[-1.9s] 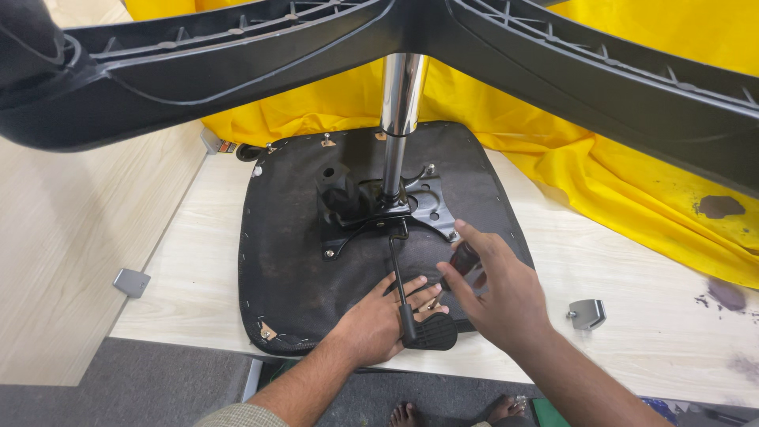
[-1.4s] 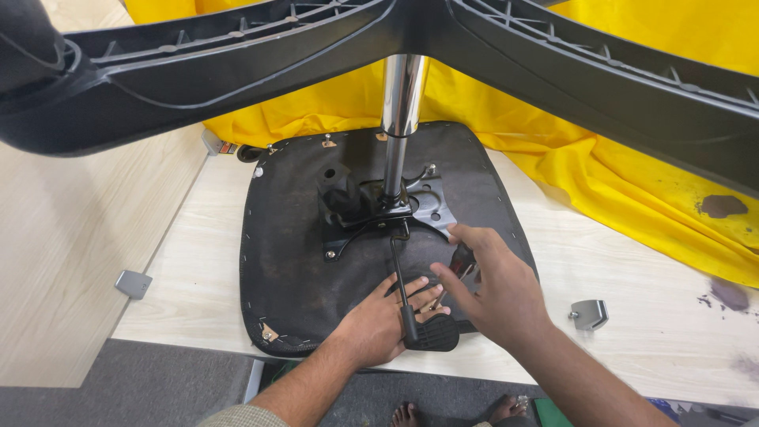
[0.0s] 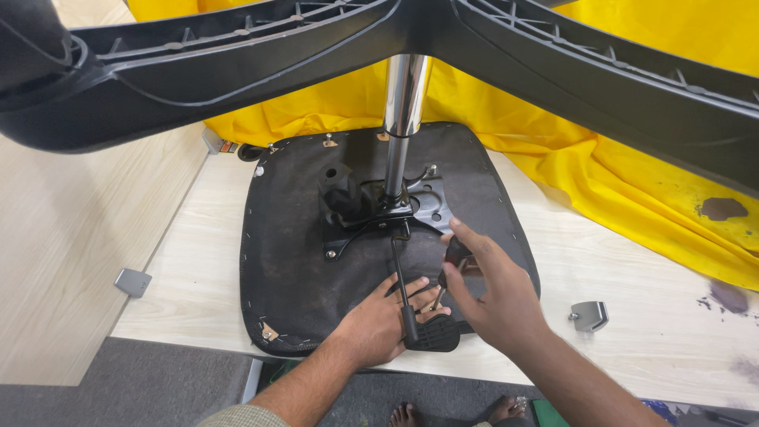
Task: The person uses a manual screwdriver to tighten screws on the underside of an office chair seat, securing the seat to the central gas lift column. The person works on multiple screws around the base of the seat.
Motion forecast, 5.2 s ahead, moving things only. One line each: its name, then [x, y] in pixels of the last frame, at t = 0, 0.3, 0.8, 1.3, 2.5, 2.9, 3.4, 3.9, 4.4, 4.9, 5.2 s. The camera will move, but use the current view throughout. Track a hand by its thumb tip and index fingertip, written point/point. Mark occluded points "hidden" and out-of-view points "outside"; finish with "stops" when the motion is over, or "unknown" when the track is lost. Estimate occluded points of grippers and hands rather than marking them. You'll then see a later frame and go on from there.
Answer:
black and red screwdriver: [451, 266] [450, 266] [449, 266] [449, 265] [449, 264] [452, 264] [459, 270] [459, 270] [462, 270] stops
right hand: [445, 269]/[452, 216] [447, 271]/[450, 215] [447, 274]/[445, 223] [447, 275]/[451, 220] [442, 277]/[451, 225] [440, 279]/[453, 227] [462, 273]/[463, 221] [446, 277]/[465, 220] [448, 277]/[463, 226] [448, 273]/[458, 229] [453, 274]/[471, 225]

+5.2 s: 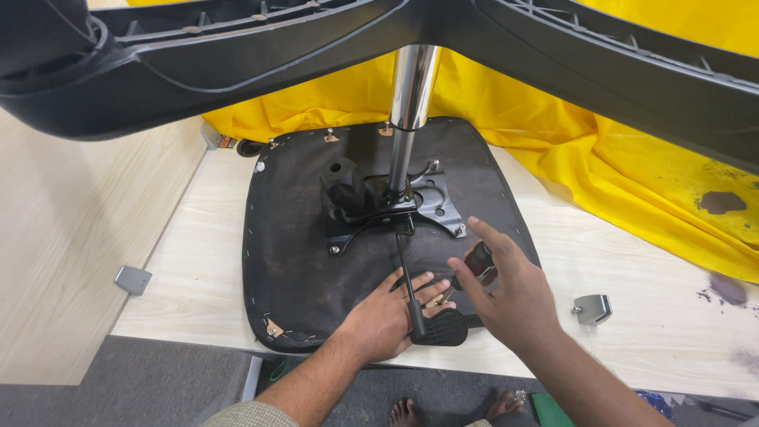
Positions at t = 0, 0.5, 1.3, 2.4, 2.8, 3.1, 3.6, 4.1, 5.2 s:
right hand: [458, 269]/[476, 221] [457, 272]/[466, 227] [468, 279]/[467, 226] [471, 270]/[482, 217] [469, 279]/[478, 228] [466, 277]/[473, 226] [471, 271]/[478, 224] [453, 280]/[472, 223] [448, 278]/[457, 225]

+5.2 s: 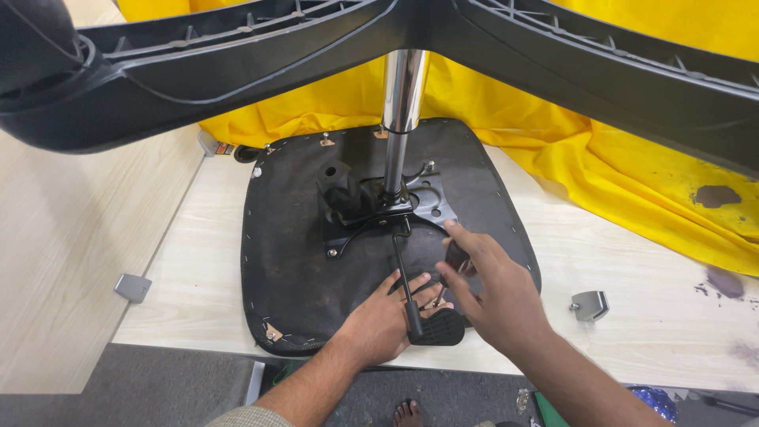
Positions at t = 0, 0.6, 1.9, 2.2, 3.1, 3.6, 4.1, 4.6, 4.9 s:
black and red screwdriver: [453, 262] [456, 264] [482, 263] [548, 277] [590, 388] outside [470, 297] [490, 291] [487, 290]
black office chair: [393, 200] [393, 200] [393, 200] [393, 200] [393, 200] [393, 200] [393, 200] [376, 203] [384, 201]
left hand: [414, 336]/[448, 302] [410, 335]/[448, 303] [414, 340]/[451, 307] [411, 334]/[445, 300] [397, 400]/[384, 336] [378, 380]/[362, 332] [379, 313]/[378, 275] [375, 312]/[370, 282] [374, 278]/[367, 263]
right hand: [445, 276]/[453, 224] [453, 272]/[457, 221] [471, 269]/[504, 215] [558, 259]/[601, 221] unknown

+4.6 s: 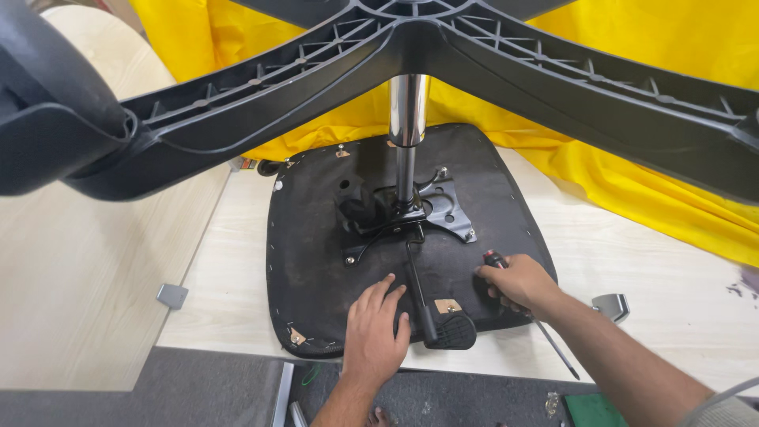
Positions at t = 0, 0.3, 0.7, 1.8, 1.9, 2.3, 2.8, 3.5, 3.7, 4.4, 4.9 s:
black and red screwdriver: [522, 299] [519, 297] [516, 302] [514, 301] [516, 302] [521, 304] [515, 293] [512, 299] [507, 306] [429, 347] [437, 358]
black office chair: [406, 210] [414, 207] [413, 209] [411, 207] [410, 206] [414, 205] [420, 205] [413, 218] [422, 219] [423, 216] [432, 214]
left hand: [405, 316]/[400, 287] [404, 282]/[397, 268] [409, 301]/[400, 278] [367, 304]/[308, 281] [362, 299]/[298, 278] [364, 299]/[296, 271] [373, 304]/[303, 275] [390, 336]/[320, 323] [389, 347]/[338, 332] [362, 311]/[332, 273] [364, 293]/[337, 253]
right hand: [477, 274]/[493, 292] [487, 269]/[491, 287] [486, 271]/[490, 286] [488, 269]/[489, 285] [488, 270]/[490, 283] [493, 270]/[494, 284] [477, 283]/[498, 300] [468, 306]/[479, 284] [468, 305]/[474, 289] [421, 356]/[434, 346] [373, 382]/[415, 328]

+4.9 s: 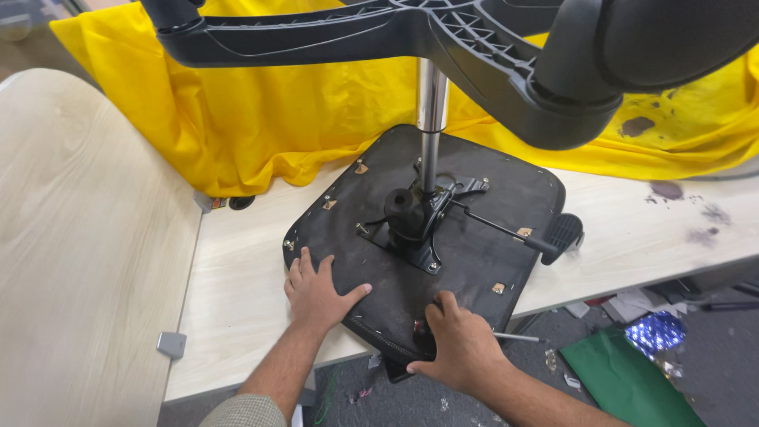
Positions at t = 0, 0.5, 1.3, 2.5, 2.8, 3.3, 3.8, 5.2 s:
black and red screwdriver: [465, 332] [476, 355] [533, 349] [523, 307] [574, 317] [569, 327] [563, 329] [567, 336]
black office chair: [427, 198] [440, 205] [457, 193] [464, 189] [466, 189] [467, 190] [463, 196] [443, 200]
left hand: [367, 292]/[328, 259] [362, 283]/[320, 238] [394, 293]/[339, 254] [402, 294]/[358, 252] [331, 242]/[315, 233] [348, 238]/[335, 252] [345, 247]/[330, 258] [377, 334]/[310, 317]
right hand: [411, 374]/[434, 311] [421, 396]/[449, 330] [488, 389]/[501, 330] [497, 310]/[531, 304] [534, 310]/[582, 315] [528, 316]/[574, 323] [520, 320]/[566, 326] [509, 372]/[530, 342]

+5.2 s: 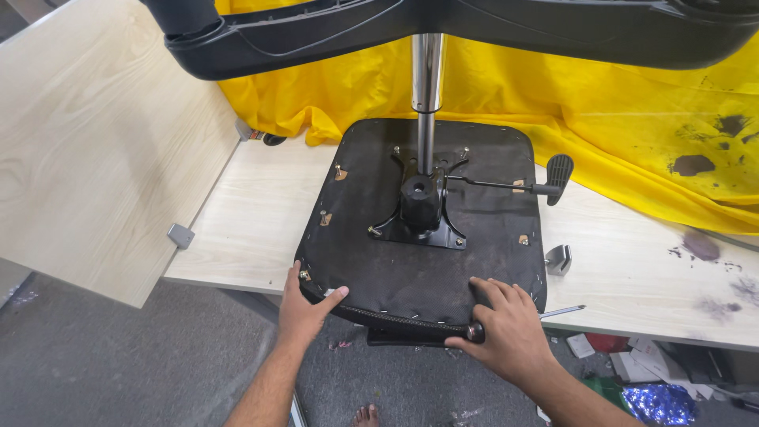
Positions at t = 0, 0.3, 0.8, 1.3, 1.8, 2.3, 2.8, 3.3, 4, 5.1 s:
black and red screwdriver: [512, 324] [513, 322] [511, 317] [462, 295] [376, 268] [309, 262] [318, 257] [321, 257] [299, 259] [279, 254]
small silver screw: [304, 274] [304, 274] [304, 274] [304, 274] [309, 276] [275, 280] [282, 282] [294, 279] [288, 277] [280, 281]
left hand: [345, 289]/[294, 264] [347, 290]/[294, 266] [350, 286]/[296, 260] [333, 282]/[307, 256] [323, 283]/[323, 269] [323, 282]/[325, 273] [322, 283]/[323, 274] [324, 286]/[323, 276] [325, 290]/[329, 284] [325, 293]/[330, 292]
right hand: [450, 344]/[478, 324] [454, 344]/[481, 327] [455, 336]/[477, 321] [449, 303]/[466, 287] [369, 253]/[381, 239] [312, 256]/[326, 241] [314, 255]/[331, 240] [309, 258]/[333, 234] [282, 265]/[304, 238] [263, 263]/[278, 221]

